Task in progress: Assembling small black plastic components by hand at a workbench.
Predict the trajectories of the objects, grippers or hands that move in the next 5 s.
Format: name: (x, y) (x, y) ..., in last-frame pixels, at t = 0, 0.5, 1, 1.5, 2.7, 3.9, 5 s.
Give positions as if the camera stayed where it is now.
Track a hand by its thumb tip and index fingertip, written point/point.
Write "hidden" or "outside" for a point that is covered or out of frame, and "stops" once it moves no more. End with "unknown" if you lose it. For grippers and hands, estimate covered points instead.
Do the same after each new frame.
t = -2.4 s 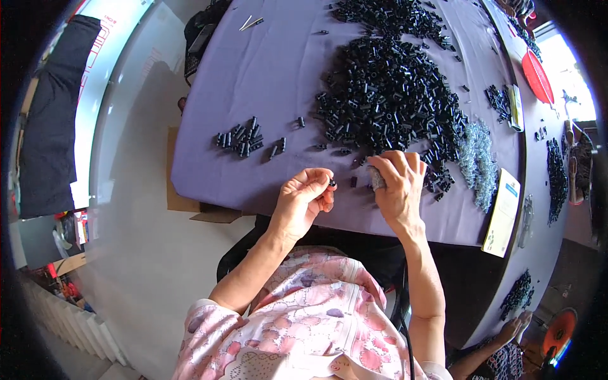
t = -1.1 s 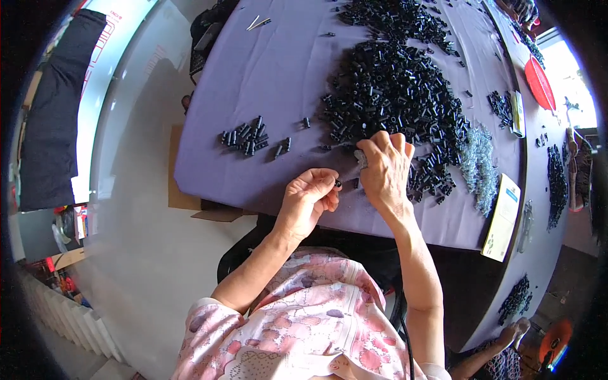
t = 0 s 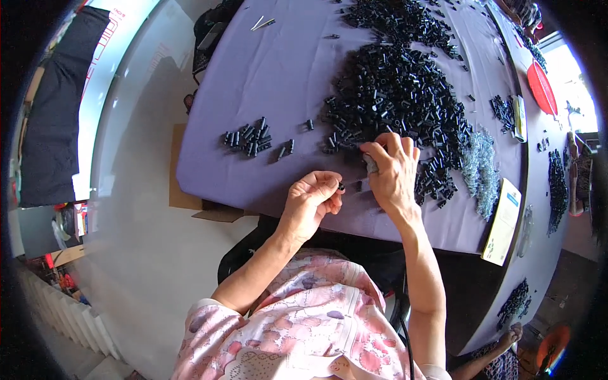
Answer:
small black plastic tube: (340, 187) (341, 187) (341, 186) (340, 184) (367, 203) stops
left hand: (331, 180)/(338, 178) (331, 180)/(338, 178) (332, 181)/(338, 179) (331, 179)/(337, 178) (359, 202)/(364, 191) (361, 202)/(366, 194) (364, 204)/(368, 189)
right hand: (375, 158)/(368, 147) (381, 158)/(371, 146) (363, 146)/(356, 139) (374, 175)/(368, 160) (373, 218)/(379, 209) (387, 231)/(383, 212) (383, 225)/(385, 210)

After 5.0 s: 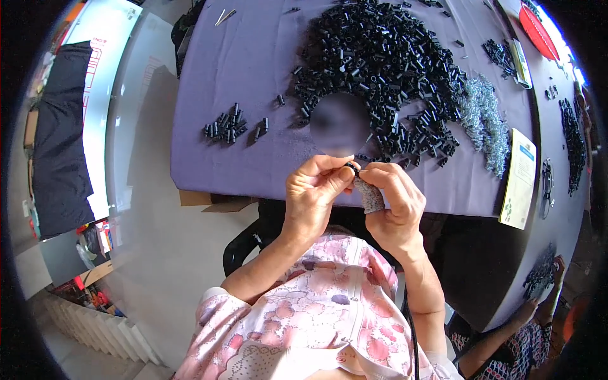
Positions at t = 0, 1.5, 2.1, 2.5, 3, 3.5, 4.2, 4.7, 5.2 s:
small black plastic tube: (352, 168) (356, 187) (353, 189) (337, 175) (316, 162) (311, 159) stops
left hand: (345, 171)/(346, 155) (348, 184)/(353, 157) (345, 188)/(344, 158) (333, 171)/(331, 162) (312, 157)/(310, 151) (306, 153)/(304, 149) (307, 152)/(305, 148) (310, 154)/(307, 149) (304, 153)/(302, 148)
right hand: (372, 193)/(366, 175) (344, 206)/(353, 180) (342, 204)/(352, 186) (458, 173)/(458, 161) (478, 172)/(479, 160) (479, 173)/(478, 161) (471, 177)/(473, 164) (471, 175)/(469, 160) (474, 174)/(475, 154)

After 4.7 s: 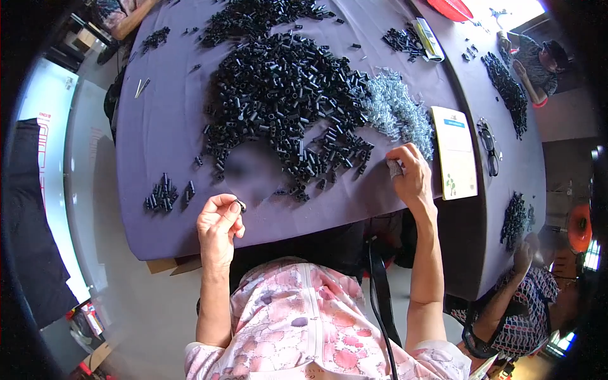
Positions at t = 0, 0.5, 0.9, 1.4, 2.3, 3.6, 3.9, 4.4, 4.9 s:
small black plastic tube: (240, 206) (237, 206) (226, 205) (211, 202) (211, 202) (211, 202) (211, 202) (211, 202) hidden
tiny metal spring: hidden hidden (384, 162) (359, 193) (364, 178) (366, 183) (357, 179) hidden hidden
left hand: (235, 203)/(232, 199) (231, 203)/(227, 199) (226, 197)/(220, 185) (354, 191)/(353, 191) (357, 171)/(360, 187) (361, 176)/(360, 194) (351, 171)/(354, 191) (328, 196)/(320, 207) (221, 190)/(215, 184)
right hand: (399, 167)/(392, 155) (403, 165)/(396, 147) (392, 176)/(391, 154) (364, 202)/(370, 184) (402, 162)/(398, 144) (381, 190)/(379, 178) (398, 159)/(399, 151) (345, 213)/(335, 201) (341, 210)/(327, 195)

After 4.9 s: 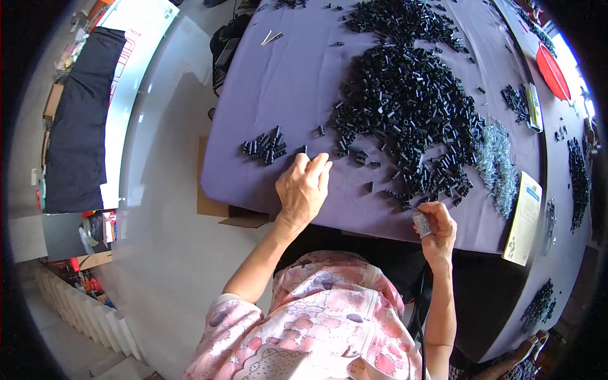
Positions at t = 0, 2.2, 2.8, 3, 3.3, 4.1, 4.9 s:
small black plastic tube: hidden (374, 198) (376, 194) (376, 198) (357, 184) (370, 190) (377, 194)
left hand: (329, 165)/(325, 157) (375, 196)/(374, 190) (370, 192)/(372, 186) (370, 193)/(372, 188) (349, 182)/(351, 177) (360, 184)/(366, 181) (369, 190)/(374, 185)
right hand: (424, 230)/(420, 212) (392, 222)/(389, 204) (388, 217)/(386, 203) (384, 215)/(385, 204) (389, 185)/(382, 171) (381, 213)/(382, 198) (386, 218)/(384, 202)

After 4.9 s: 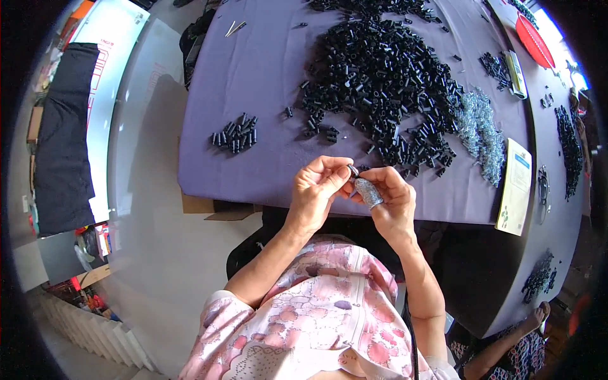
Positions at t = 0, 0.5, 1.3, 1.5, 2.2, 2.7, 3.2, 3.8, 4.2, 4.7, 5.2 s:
small black plastic tube: (352, 171) (354, 170) (351, 169) (352, 174) (355, 172) (355, 171) (357, 172) (353, 173) (360, 186) (360, 187) (362, 191)
left hand: (343, 167)/(348, 162) (349, 170)/(350, 162) (348, 170)/(347, 163) (340, 166)/(340, 161) (347, 167)/(351, 161) (347, 169)/(351, 161) (355, 174)/(355, 164) (346, 172)/(349, 163) (353, 176)/(349, 156) (352, 184)/(353, 162) (356, 186)/(355, 165)
right hand: (366, 196)/(361, 179) (366, 191)/(363, 178) (363, 189)/(361, 177) (358, 186)/(359, 176) (362, 183)/(363, 179) (365, 182)/(365, 179) (365, 190)/(364, 180) (357, 187)/(361, 179) (350, 202)/(351, 171) (351, 202)/(356, 174) (355, 201)/(360, 180)

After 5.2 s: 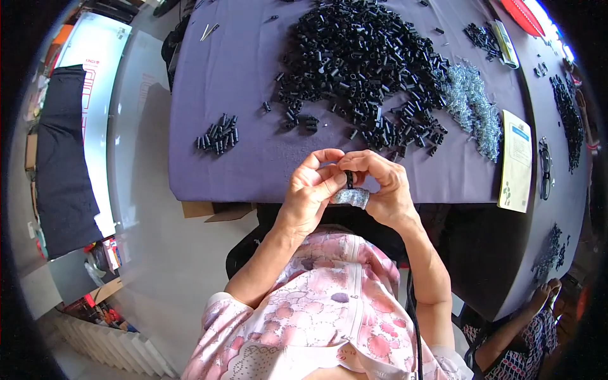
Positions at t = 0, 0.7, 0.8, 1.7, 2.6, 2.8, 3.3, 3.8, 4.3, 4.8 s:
small black plastic tube: (349, 179) (344, 176) (350, 175) (365, 175) (330, 158) hidden hidden hidden hidden hidden
left hand: (342, 174)/(339, 153) (336, 166)/(334, 148) (341, 169)/(340, 149) (357, 169)/(359, 153) (326, 160)/(323, 147) (284, 150)/(281, 143) (252, 145)/(251, 140) (256, 145)/(254, 140) (258, 144)/(259, 136) (249, 138)/(245, 130)
right hand: (342, 190)/(344, 168) (344, 193)/(341, 161) (353, 198)/(356, 159) (359, 188)/(362, 163) (383, 187)/(384, 161) (456, 176)/(462, 166) (481, 170)/(480, 156) (484, 167)/(484, 155) (487, 165)/(485, 159) (479, 156)/(481, 147)

